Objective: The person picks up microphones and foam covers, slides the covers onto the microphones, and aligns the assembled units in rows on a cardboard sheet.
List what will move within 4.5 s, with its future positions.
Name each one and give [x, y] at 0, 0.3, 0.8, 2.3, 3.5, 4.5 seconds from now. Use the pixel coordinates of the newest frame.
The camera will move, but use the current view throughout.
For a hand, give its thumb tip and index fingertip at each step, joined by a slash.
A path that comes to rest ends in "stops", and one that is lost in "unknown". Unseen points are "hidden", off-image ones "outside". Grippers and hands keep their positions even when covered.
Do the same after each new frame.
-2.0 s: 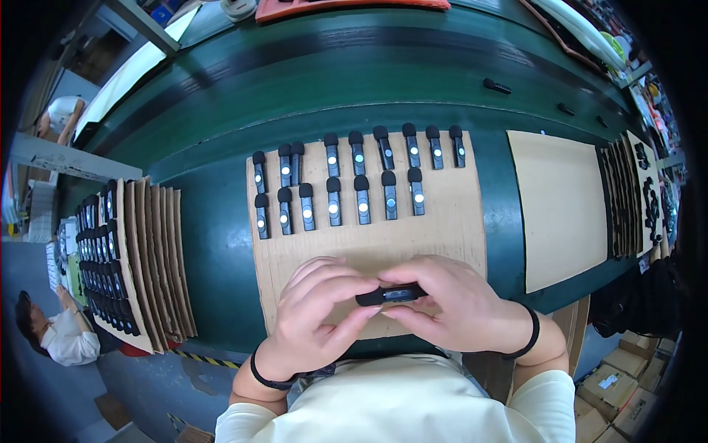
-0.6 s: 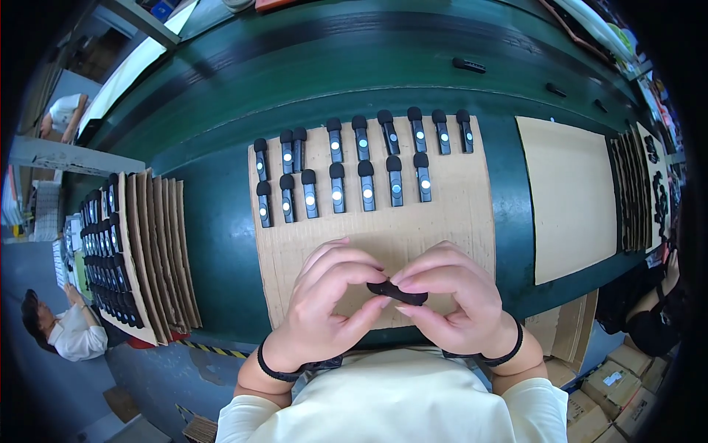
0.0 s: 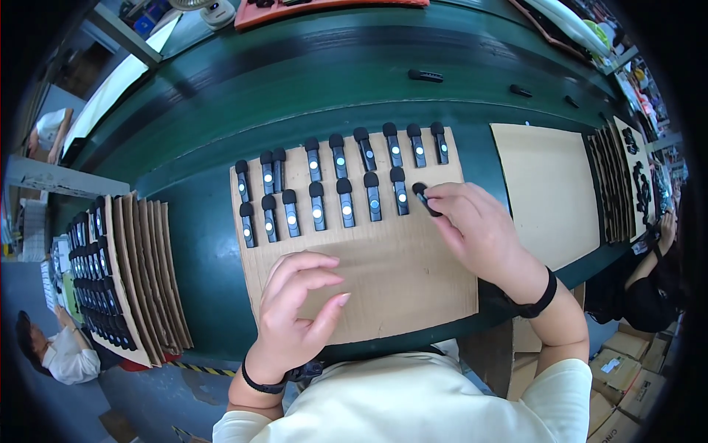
black microphone with foam cover: [426, 76] [426, 76] [426, 76] [378, 321] [440, 228] [447, 182]
left hand: [341, 297]/[334, 283] [336, 295]/[328, 281] [336, 292]/[329, 278] [376, 323]/[369, 298] [354, 306]/[350, 293] [357, 296]/[352, 283]
right hand: [436, 225]/[435, 212] [437, 234]/[436, 226] [441, 173]/[441, 154] [401, 322]/[402, 293] [445, 234]/[448, 219] [463, 197]/[464, 183]

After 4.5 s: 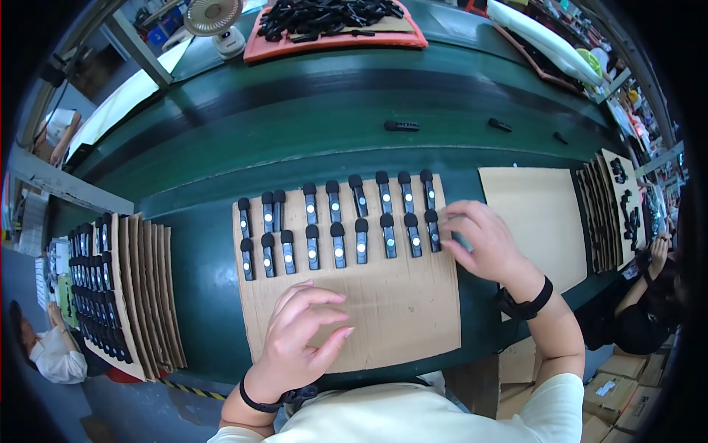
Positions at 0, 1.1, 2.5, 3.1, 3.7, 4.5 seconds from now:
black microphone with foam cover: [402, 126] [375, 121] [354, 348] [357, 345] [355, 348] [256, 308]
left hand: [346, 331]/[343, 320] [338, 325]/[336, 314] [362, 353]/[357, 333] [357, 354]/[357, 339] [349, 354]/[353, 344] [255, 327]/[254, 314]
right hand: [449, 242]/[450, 229] [393, 132]/[390, 122] [378, 348]/[379, 329] [368, 355]/[366, 335] [368, 364]/[358, 342] [412, 332]/[405, 324]

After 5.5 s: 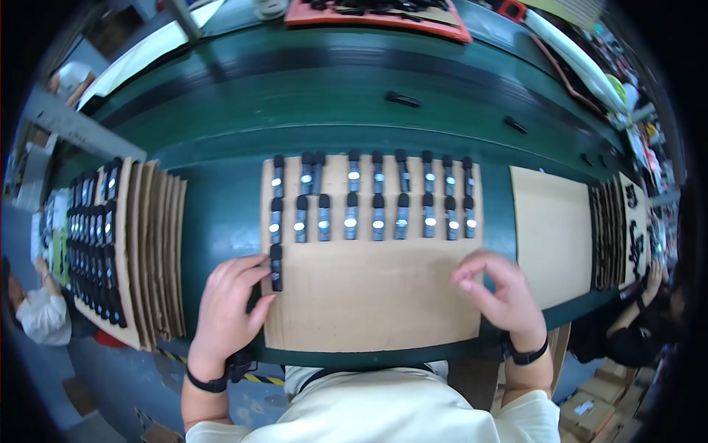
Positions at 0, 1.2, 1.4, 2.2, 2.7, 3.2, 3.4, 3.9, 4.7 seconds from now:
black microphone with foam cover: [403, 100] [368, 99] [362, 99] [363, 328] [355, 341] [353, 338] [353, 337] [350, 332] [340, 337]
black microphone with foam cover: [515, 125] [495, 115] [490, 104] [446, 332] [420, 338] [421, 329] [420, 328] [417, 323] [349, 335]
left hand: [267, 298]/[265, 273] [346, 99]/[346, 92] [340, 99]/[339, 92] [360, 336]/[358, 310] [357, 347]/[349, 329] [353, 347]/[344, 330] [354, 346]/[347, 329] [352, 337]/[358, 325] [336, 342]/[342, 331]
right hand: [467, 282]/[462, 277] [491, 121]/[494, 113] [488, 115]/[488, 107] [428, 331]/[436, 307] [408, 341]/[413, 320] [406, 339]/[406, 319] [405, 339]/[409, 322] [417, 332]/[418, 312] [372, 337]/[367, 324]

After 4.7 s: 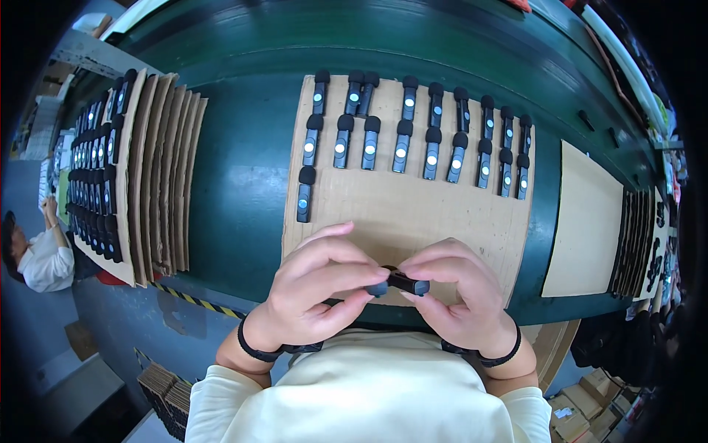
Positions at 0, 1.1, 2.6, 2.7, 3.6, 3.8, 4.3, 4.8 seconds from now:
black microphone with foam cover: [379, 286] [337, 192] stops
black microphone with foam cover: [408, 284] [368, 192] stops
black microphone with foam cover: [585, 120] [585, 120] [516, 242] [509, 268] [452, 296] [448, 295] [443, 296] [421, 260]
left hand: [367, 291]/[380, 278] [334, 240]/[342, 226] [409, 282]/[418, 249] [425, 288]/[438, 251] [419, 299]/[430, 277] [418, 299]/[427, 279] [422, 299]/[433, 281] [358, 270]/[357, 248]
right hand: [409, 289]/[410, 273] [381, 245]/[371, 221] [512, 257]/[507, 231] [489, 282]/[487, 252] [443, 305]/[457, 278] [441, 306]/[455, 280] [441, 300]/[451, 285] [417, 274]/[421, 251]

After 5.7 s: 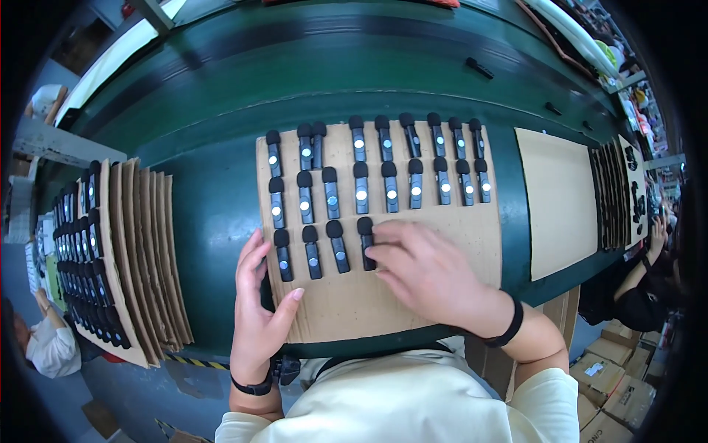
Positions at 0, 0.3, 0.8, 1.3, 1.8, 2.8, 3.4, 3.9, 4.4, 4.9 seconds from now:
black microphone with foam cover: [479, 68] [479, 68] [466, 66] [489, 219] [436, 313] [419, 318] [407, 272] [394, 238] stops
black microphone with foam cover: [553, 109] [553, 109] [553, 109] [553, 109] [553, 109] [553, 109] [553, 109] [553, 109] [553, 109] [471, 77]
left hand: [298, 290]/[267, 242] [296, 290]/[266, 242] [285, 290]/[258, 248] [366, 310]/[359, 270] [399, 326]/[392, 294] [406, 323]/[407, 301] [352, 308]/[345, 286] [288, 281]/[259, 238] [293, 281]/[263, 236] [280, 294]/[245, 259]
right hand: [394, 268]/[382, 250] [481, 142]/[479, 126] [471, 74]/[472, 66] [495, 221]/[480, 203] [437, 311]/[430, 288] [429, 314]/[430, 298] [413, 286]/[413, 274] [405, 274]/[398, 262] [478, 158]/[475, 138] [476, 83]/[474, 74]

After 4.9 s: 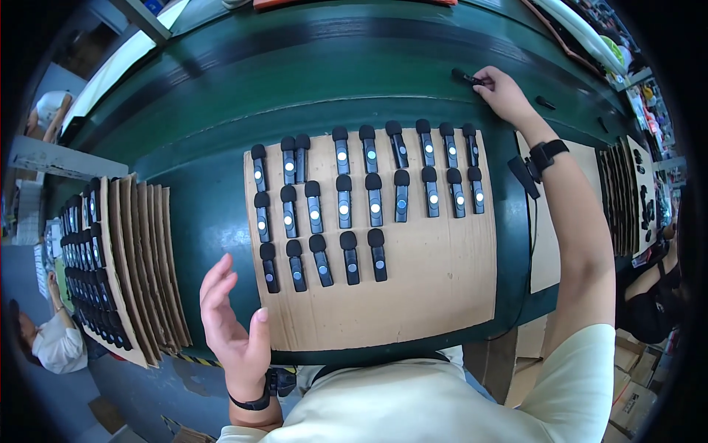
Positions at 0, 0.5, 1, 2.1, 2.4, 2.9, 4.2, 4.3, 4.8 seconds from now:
black microphone with foam cover: [468, 79] [445, 304] [421, 337] [412, 334] [411, 314] [403, 263] [402, 250] stops
black microphone with foam cover: [545, 103] [545, 103] [545, 103] [545, 103] [545, 103] [545, 103] [461, 90] [465, 112] [488, 372]
left hand: [264, 306]/[231, 273] [384, 337]/[381, 294] [382, 333]/[382, 312] [390, 331]/[391, 313] [381, 322]/[381, 303] [361, 323]/[357, 304] [355, 322]/[354, 303] [361, 322]/[358, 301] [403, 332]/[405, 302]
right hand: [474, 85]/[473, 75] [459, 294]/[451, 267] [425, 323]/[416, 297] [408, 332]/[410, 317] [411, 311]/[413, 301] [416, 297]/[408, 285] [474, 92]/[474, 86] [485, 110]/[480, 107] [452, 305]/[448, 298]

